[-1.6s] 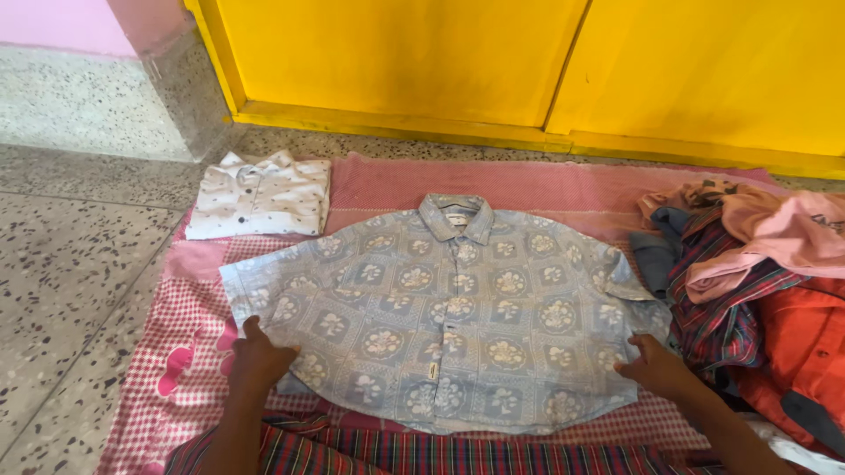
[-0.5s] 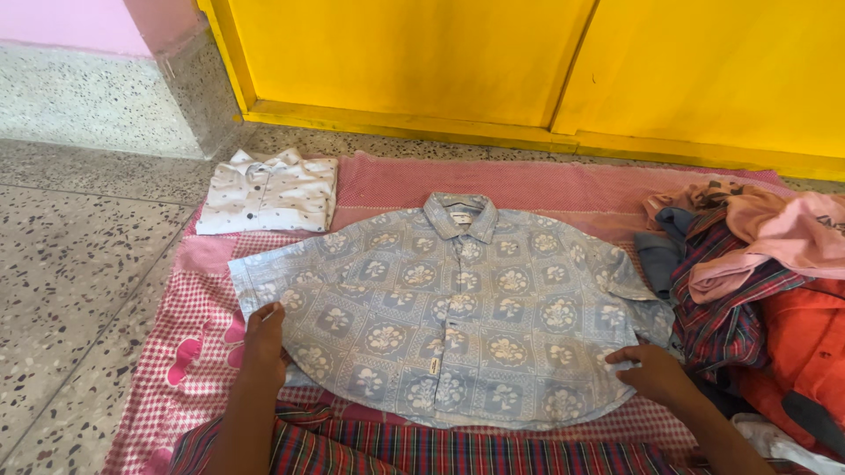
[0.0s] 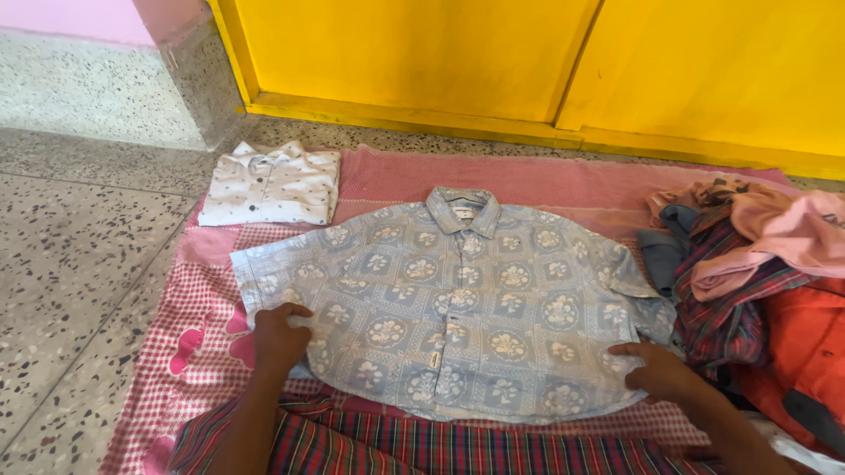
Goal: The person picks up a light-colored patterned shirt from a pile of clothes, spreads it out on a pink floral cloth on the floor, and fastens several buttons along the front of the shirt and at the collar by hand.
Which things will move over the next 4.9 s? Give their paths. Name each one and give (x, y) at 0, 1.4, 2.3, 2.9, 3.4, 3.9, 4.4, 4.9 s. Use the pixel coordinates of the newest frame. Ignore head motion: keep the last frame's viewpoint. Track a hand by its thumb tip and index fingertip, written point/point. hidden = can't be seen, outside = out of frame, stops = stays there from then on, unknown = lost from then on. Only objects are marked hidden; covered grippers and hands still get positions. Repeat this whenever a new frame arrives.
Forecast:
light blue floral-patterned shirt: (457, 319) (472, 339) (466, 322) stops
left hand: (303, 330)/(305, 313) outside/(456, 372) (471, 353)/(466, 349) (461, 344)/(462, 338) (464, 340)/(465, 336) stops
right hand: (630, 385)/(612, 355) (530, 451)/(537, 366) (478, 352)/(474, 341) (473, 351)/(480, 341) (476, 344)/(487, 342) (479, 342)/(489, 341) (475, 340)/(483, 332) (474, 339)/(483, 331)

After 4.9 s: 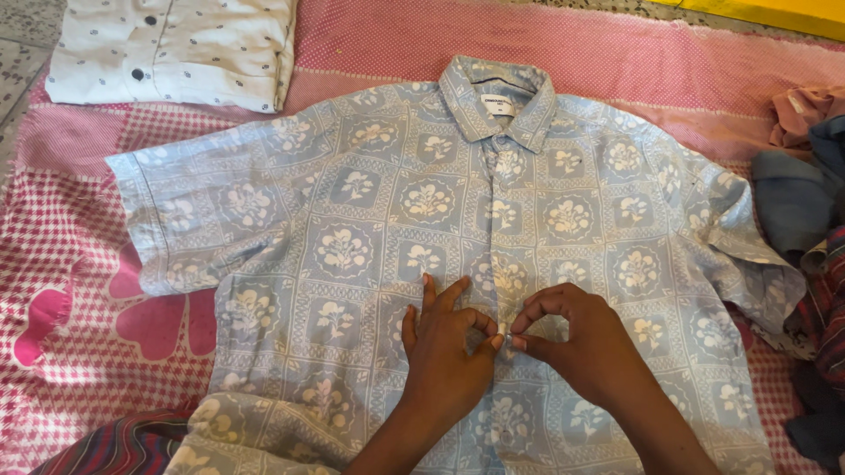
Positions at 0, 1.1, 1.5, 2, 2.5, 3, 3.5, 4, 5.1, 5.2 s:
light blue floral-patterned shirt: (496, 303) (492, 296) (483, 282) (486, 257) (487, 260) (484, 264) (489, 290) (493, 292) (494, 285) (492, 280)
left hand: (497, 343)/(496, 338) (479, 378)/(470, 369) (471, 274)/(456, 287) (495, 186)/(486, 183) (492, 186)/(486, 180) (494, 187)/(486, 187) (495, 268)/(484, 264) (491, 272)/(488, 264) (497, 258)/(484, 261) (494, 250)/(481, 252)
right hand: (510, 344)/(523, 331) (494, 360)/(508, 320) (516, 263)/(512, 254) (494, 197)/(505, 189) (499, 191)/(508, 188) (506, 201)/(501, 184) (508, 270)/(517, 251) (501, 281)/(508, 271) (502, 276)/(504, 263) (502, 263)/(503, 253)

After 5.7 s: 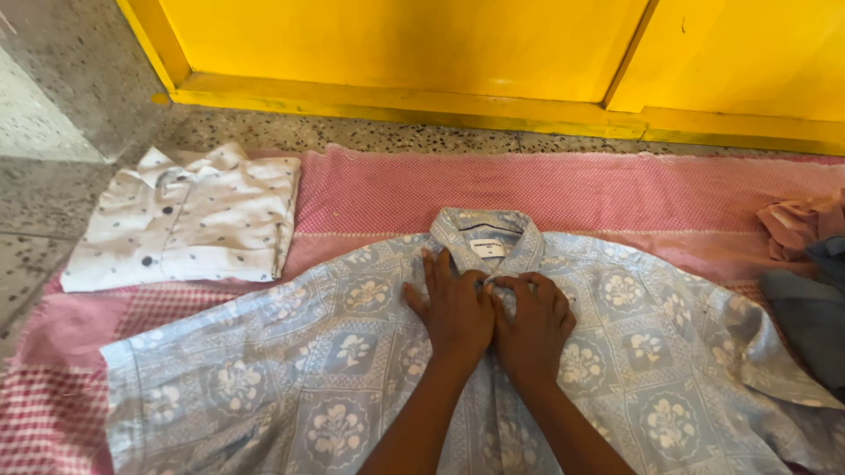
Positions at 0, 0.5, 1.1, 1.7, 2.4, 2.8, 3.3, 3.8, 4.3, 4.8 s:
light blue floral-patterned shirt: (495, 396) (492, 395) (489, 403) (491, 404) (495, 407) (494, 405) (493, 437) outside hidden hidden
left hand: (488, 288)/(480, 282) (485, 292)/(480, 292) (484, 292)/(478, 286) (492, 303)/(485, 294) (477, 293)/(475, 254) (476, 297)/(462, 272) (392, 303)/(394, 296) (355, 236)/(346, 251) unknown
right hand: (491, 301)/(498, 284) (489, 303)/(499, 297) (489, 302)/(499, 302) (500, 300)/(511, 280) (512, 302)/(524, 291) (517, 317)/(512, 292) (590, 330)/(577, 271) outside unknown

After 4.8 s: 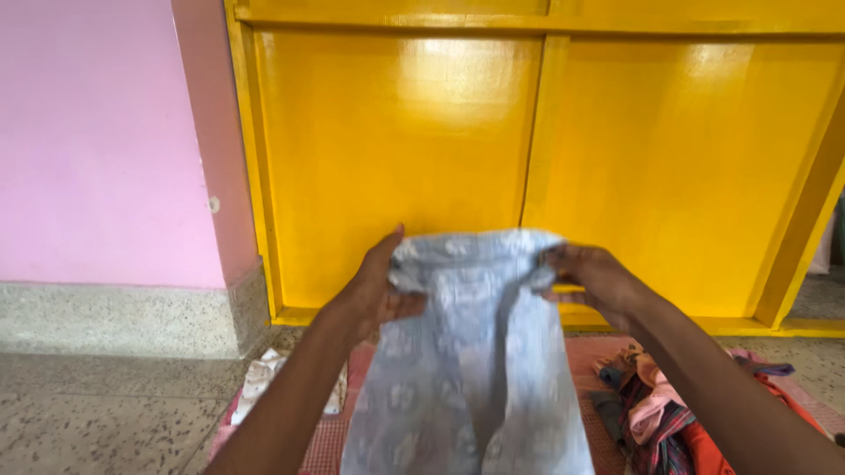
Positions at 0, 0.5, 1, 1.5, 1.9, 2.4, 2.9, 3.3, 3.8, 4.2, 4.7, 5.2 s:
light blue floral-patterned shirt: (469, 376) (485, 331) (497, 320) (510, 330) (575, 328) (516, 360) (456, 426) outside outside (439, 467) (443, 474) (438, 474)
left hand: (398, 228)/(404, 254) (436, 146)/(396, 153) (440, 127)/(408, 117) (473, 122)/(427, 97) (532, 132)/(454, 83) (481, 226)/(419, 200) (433, 350)/(411, 335) (432, 442)/(432, 428) (340, 469)/(344, 449) (295, 437)/(298, 423) (371, 466)/(365, 446) (359, 430)/(346, 413)
right hand: (551, 257)/(538, 263) (552, 191)/(585, 165) (595, 140)/(660, 89) (607, 147)/(647, 115) (613, 130)/(658, 118) (549, 235)/(597, 207) (491, 352)/(522, 326) (464, 440)/(468, 419) (440, 466)/(447, 442) (437, 465)/(444, 444) stops

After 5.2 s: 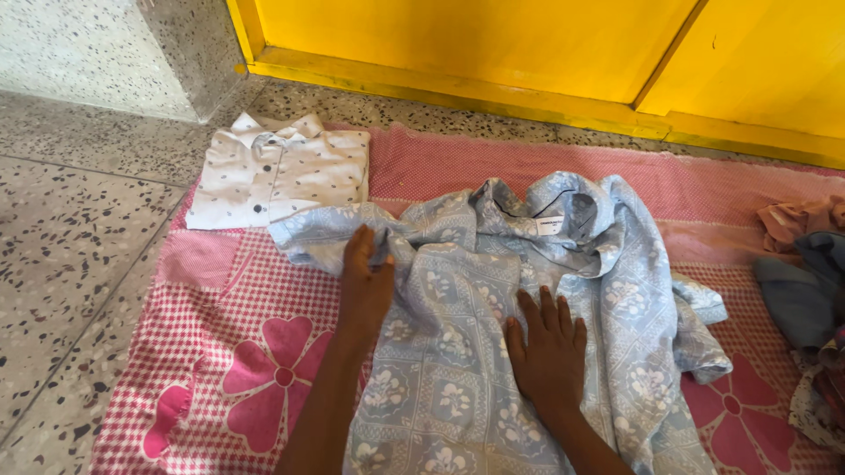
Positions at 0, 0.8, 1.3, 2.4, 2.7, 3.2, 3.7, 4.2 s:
light blue floral-patterned shirt: (518, 340) (520, 344) (517, 344) (531, 319) (514, 325) (532, 329) (520, 302) (519, 287)
left hand: (389, 255)/(367, 225) (469, 361)/(457, 314) (476, 417)/(452, 310) (465, 345)/(456, 304) (476, 340)/(461, 301) (475, 352)/(463, 302) (460, 302)/(450, 279) (384, 235)/(376, 211)
right hand: (511, 322)/(525, 294) (512, 409)/(540, 329) (506, 413)/(537, 331) (447, 364)/(459, 326) (496, 355)/(504, 319) (562, 353)/(570, 311) (538, 297)/(550, 276) (511, 196)/(515, 164)

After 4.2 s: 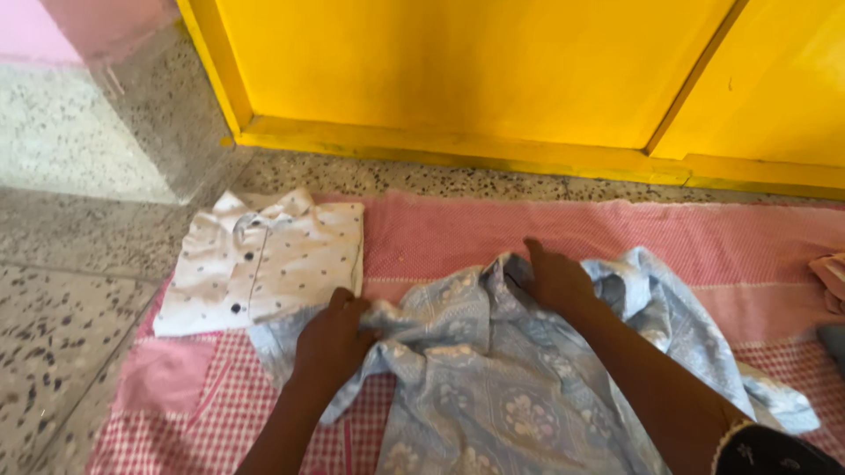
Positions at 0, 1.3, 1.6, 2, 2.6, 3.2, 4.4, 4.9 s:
light blue floral-patterned shirt: (541, 393) (558, 418) (566, 408) (553, 400) (556, 396) (563, 408) (554, 390) (566, 394)
left hand: (376, 334)/(367, 304) outside/(545, 419) (562, 446)/(557, 390) outside/(575, 442) (584, 468)/(564, 426) (547, 440)/(534, 397) (533, 445)/(520, 403) (529, 449)/(520, 408)
right hand: (523, 275)/(525, 239) (588, 421)/(599, 375) (610, 439)/(591, 393) (728, 413)/(739, 381) outside (584, 351)/(584, 312) (680, 266)/(686, 261) (532, 305)/(545, 292)

